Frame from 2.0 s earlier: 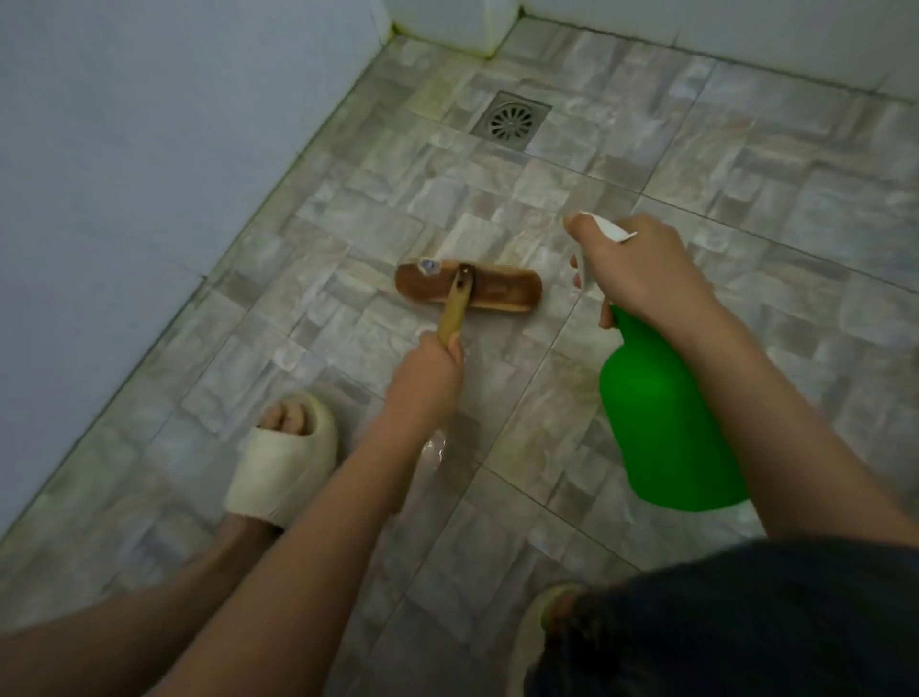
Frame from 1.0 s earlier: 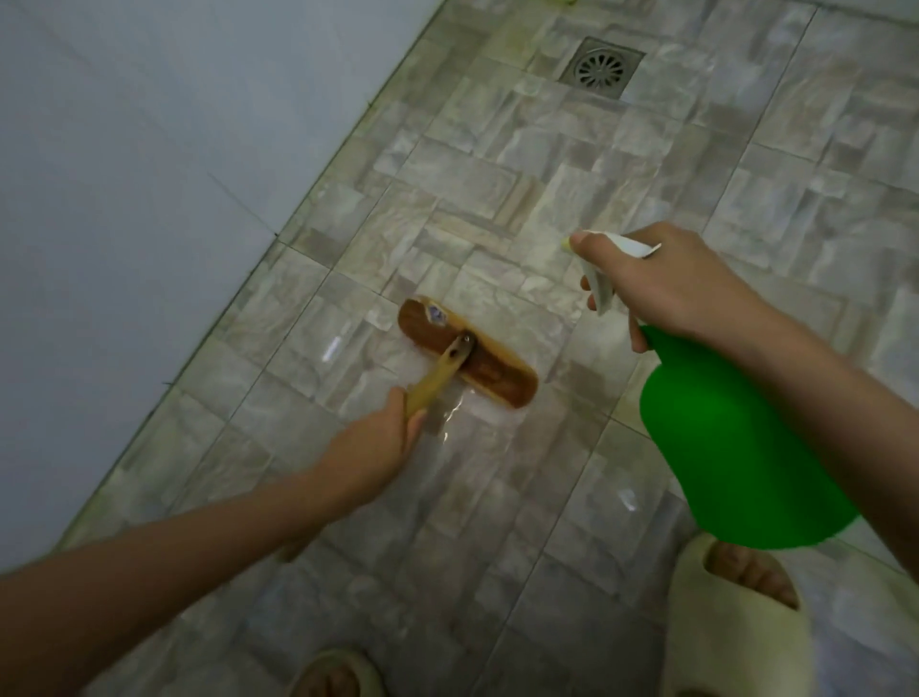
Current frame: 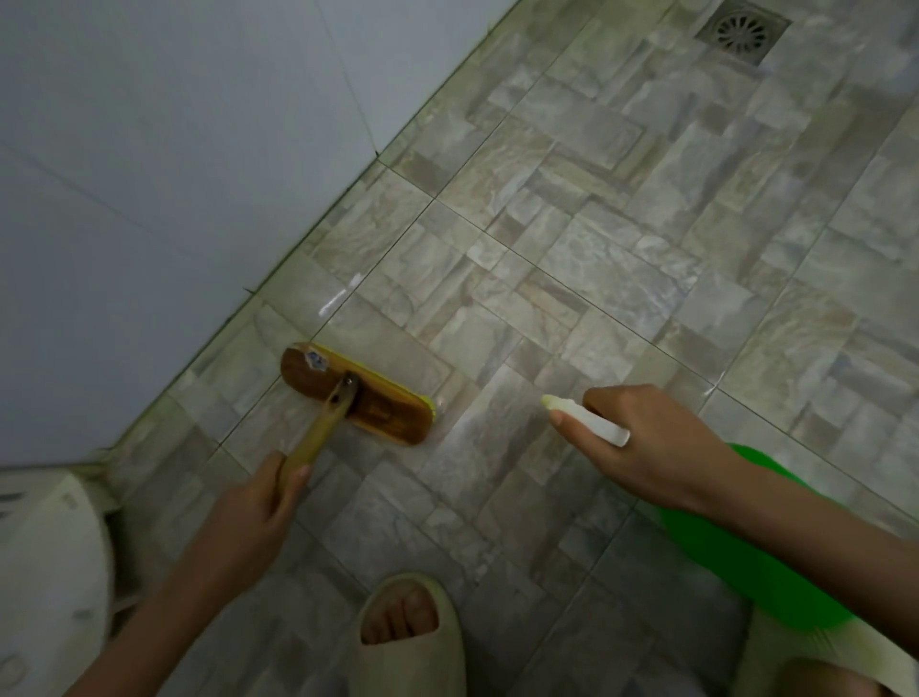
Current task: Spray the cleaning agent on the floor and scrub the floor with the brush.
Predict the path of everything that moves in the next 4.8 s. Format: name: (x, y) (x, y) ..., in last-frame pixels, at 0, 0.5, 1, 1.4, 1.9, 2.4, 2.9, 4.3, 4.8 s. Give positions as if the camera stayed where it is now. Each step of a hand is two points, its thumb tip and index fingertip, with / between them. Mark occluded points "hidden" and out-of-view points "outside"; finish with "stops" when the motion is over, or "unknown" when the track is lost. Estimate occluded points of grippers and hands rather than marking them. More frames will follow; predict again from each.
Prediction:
wooden scrub brush: (346, 394) (465, 349) (415, 344) (305, 305) (264, 367) (236, 410) (228, 336) (355, 243) (395, 200)
green spray bottle: (740, 546) (750, 523) (742, 520) (672, 497) (569, 480) (553, 506) (555, 568) (674, 360) (686, 353)
left hand: (310, 470)/(302, 485) (426, 404)/(414, 407) (383, 397)/(370, 413) (292, 354)/(289, 380) (272, 417)/(278, 446) (271, 459)/(284, 477) (270, 382)/(278, 399) (342, 288)/(331, 322) (374, 242)/(359, 275)
right hand: (552, 408)/(608, 445) (588, 329)/(614, 382) (564, 321)/(593, 379) (477, 317)/(529, 364) (378, 318)/(447, 369) (385, 353)/(450, 398) (427, 347)/(469, 401) (569, 142)/(574, 233) (576, 142)/(588, 228)

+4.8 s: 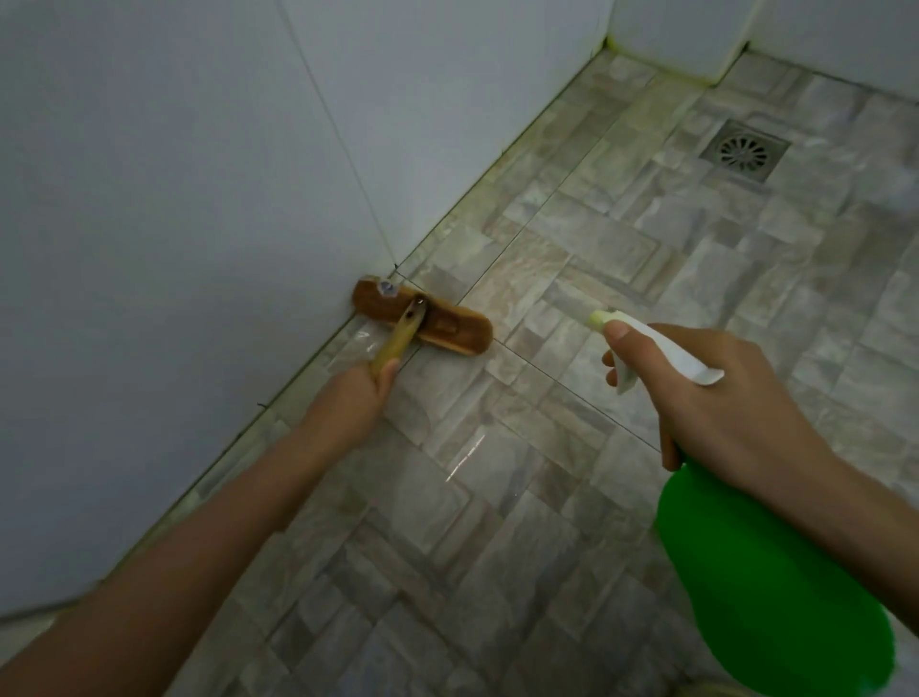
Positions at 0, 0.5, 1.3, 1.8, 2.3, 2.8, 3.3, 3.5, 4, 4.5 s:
wooden scrub brush: (415, 316) (479, 269) (503, 461) (651, 538) (732, 418) (666, 281) (588, 272) (573, 169) (563, 148) (578, 131)
green spray bottle: (755, 558) (794, 530) (892, 546) outside outside outside outside outside (719, 259) (770, 242)
left hand: (393, 359)/(377, 389) (451, 310)/(433, 337) (457, 500)/(433, 499) (601, 593)/(572, 550) (698, 477)/(668, 486) (642, 313)/(606, 338) (558, 312)/(538, 334) (555, 208)/(534, 235) (543, 176)/(523, 206) (560, 160)/(533, 192)
right hand: (613, 315)/(624, 383) (674, 282)/(662, 356) (767, 278)/(754, 351) outside outside outside (912, 112)/(883, 208) (831, 43)/(819, 140) (692, 67)/(669, 157) (754, 46)/(732, 132)

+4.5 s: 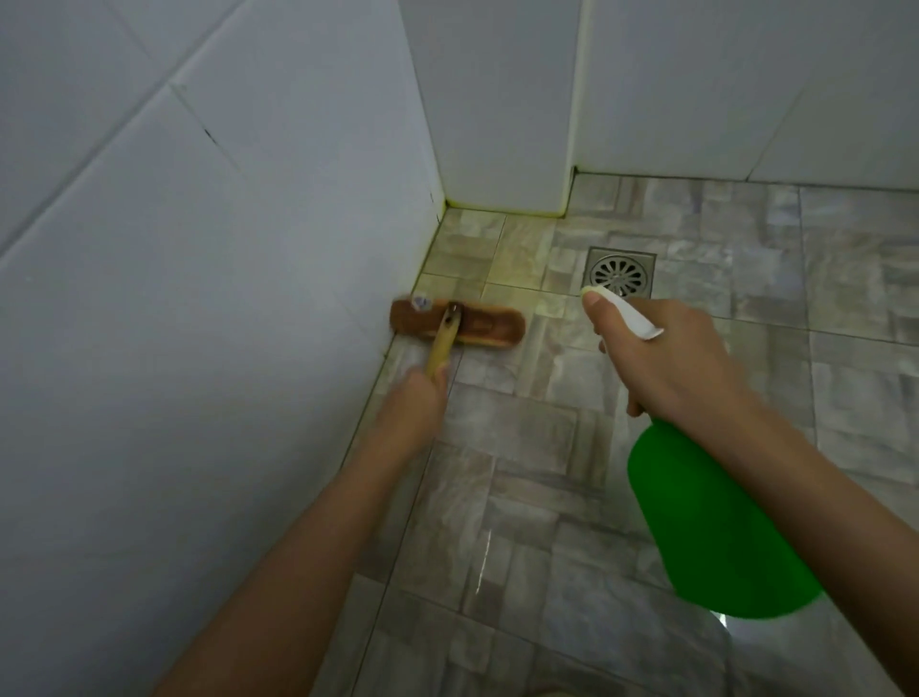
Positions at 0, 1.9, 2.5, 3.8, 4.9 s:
wooden scrub brush: (451, 322) (483, 253) (539, 235) (609, 282) (727, 383)
green spray bottle: (704, 503) (751, 515) (807, 524) (829, 531) outside
left hand: (444, 360)/(431, 392) (475, 282)/(460, 306) (533, 270)/(516, 295) (602, 329)/(583, 348) (692, 391)/(651, 402)
right hand: (589, 287)/(604, 348) (653, 286)/(662, 360) (716, 283)/(711, 360) (756, 294)/(742, 370) outside

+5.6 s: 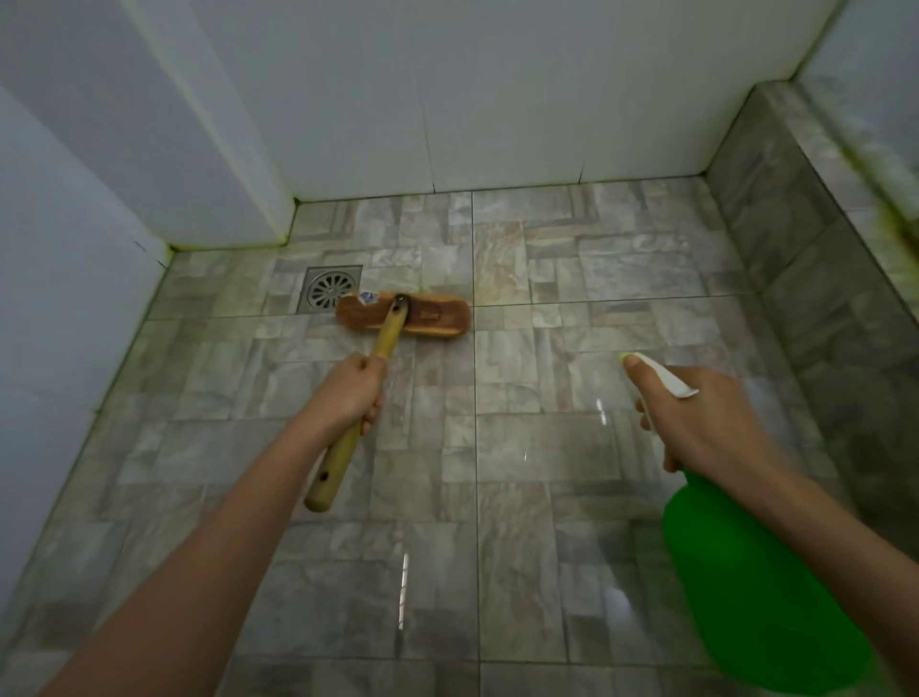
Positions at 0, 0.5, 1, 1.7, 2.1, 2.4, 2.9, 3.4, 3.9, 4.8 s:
wooden scrub brush: (398, 313) (520, 482) (608, 447) (701, 436) (679, 285) (696, 229) (729, 268) (726, 225) (737, 243) (833, 466)
green spray bottle: (747, 569) (824, 573) (894, 620) outside (905, 562) (853, 513) (859, 479) (855, 461) (902, 483) outside
left hand: (382, 354)/(383, 378) (475, 561)/(453, 563) (582, 535)/(562, 528) (666, 506)/(637, 504) (655, 330)/(628, 342) (662, 261)/(642, 271) (666, 272)/(637, 275) (669, 229)/(637, 234) (678, 251)/(642, 254) (752, 465)/(701, 450)
right hand: (628, 350)/(646, 410) (707, 336)/(718, 402) (783, 352)/(784, 420) (869, 371)/(834, 449) (839, 328)/(816, 404) (801, 313)/(785, 385) (810, 316)/(797, 396) (820, 306)/(783, 372) (868, 302)/(824, 373) outside

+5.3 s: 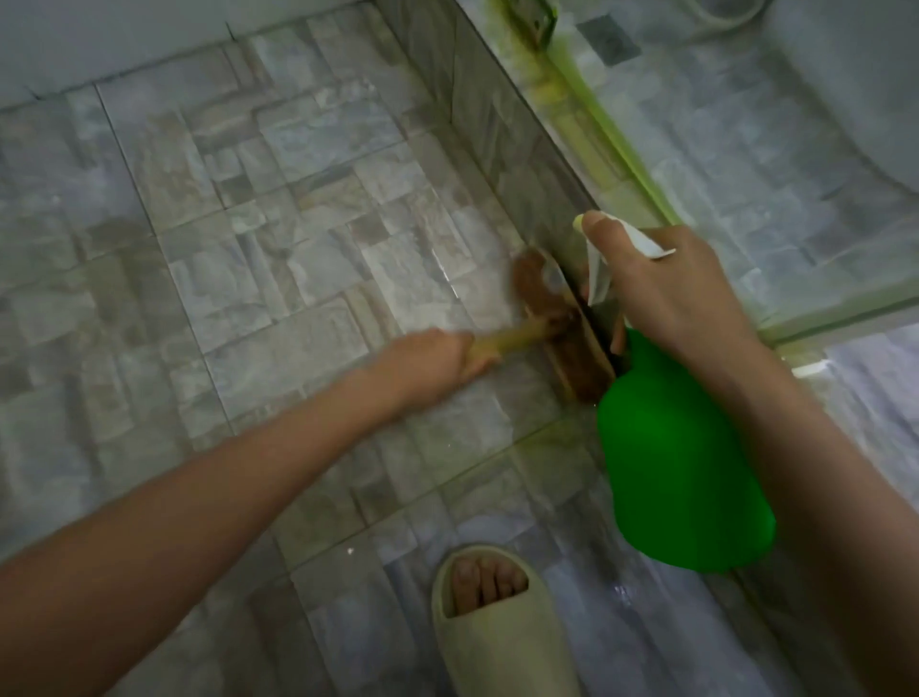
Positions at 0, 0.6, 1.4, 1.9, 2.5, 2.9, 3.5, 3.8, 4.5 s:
wooden scrub brush: (557, 325) (445, 263) (283, 222) (463, 595) (447, 525) (482, 487) (329, 501) (322, 583) (112, 392)
green spray bottle: (675, 443) (657, 518) (663, 585) (685, 581) (699, 559) (709, 535) (647, 547) (615, 558) (470, 500)
left hand: (494, 351)/(461, 357) (402, 312)/(378, 335) (263, 283)/(246, 313) outside (405, 613)/(374, 590) (438, 578)/(400, 557) (283, 604)/(252, 611) outside (96, 476)/(99, 501)
right hand: (591, 207)/(604, 300) (538, 306)/(540, 358) (490, 467)/(538, 490) (551, 416)/(567, 452) (533, 370)/(557, 414) (552, 345)/(572, 400) (457, 373)/(503, 419) (420, 400)/(469, 446) (220, 363)/(307, 403)

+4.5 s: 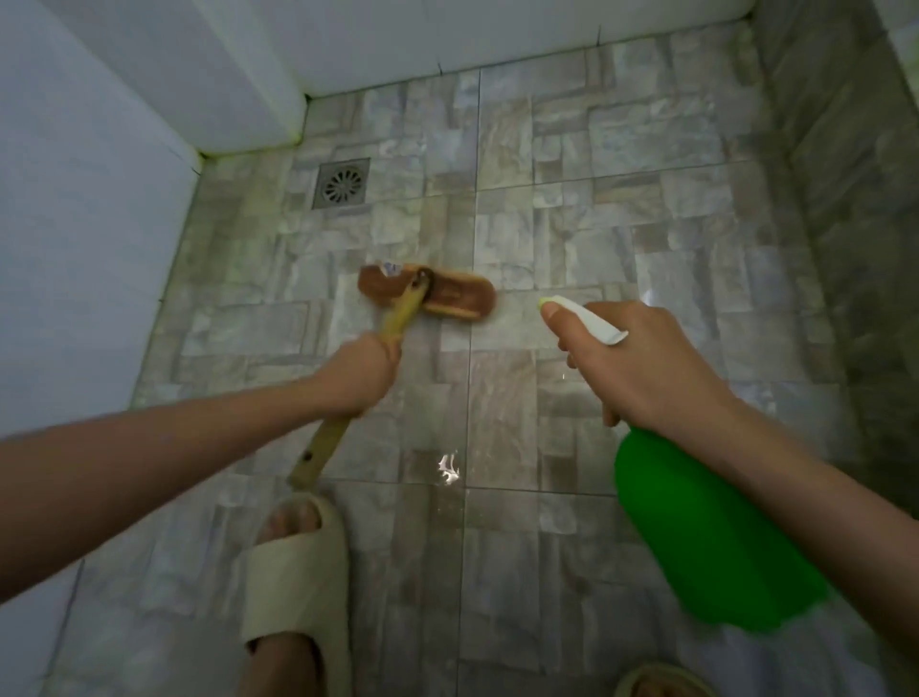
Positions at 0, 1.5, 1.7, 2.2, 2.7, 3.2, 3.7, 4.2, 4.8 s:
wooden scrub brush: (419, 290) (210, 229) (211, 320) (203, 207) (226, 216) (283, 186) (298, 198) (397, 197) (407, 123)
green spray bottle: (701, 510) (313, 298) (299, 292) (308, 270) (320, 270) (320, 270) (349, 274) (413, 288) (508, 306)
left hand: (390, 342)/(379, 360) (211, 280)/(218, 304) (191, 373)/(191, 386) (197, 246)/(203, 275) (211, 257)/(213, 286) (267, 225)/(268, 255) (283, 238)/(286, 261) (378, 245)/(377, 268) (395, 163)/(388, 190)
right hand: (545, 295)/(573, 357) (216, 182)/(272, 229) (205, 174)/(259, 223) (218, 147)/(274, 201) (230, 142)/(279, 195) (229, 133)/(282, 190) (270, 120)/(315, 185) (350, 99)/(389, 167) (487, 101)/(493, 175)

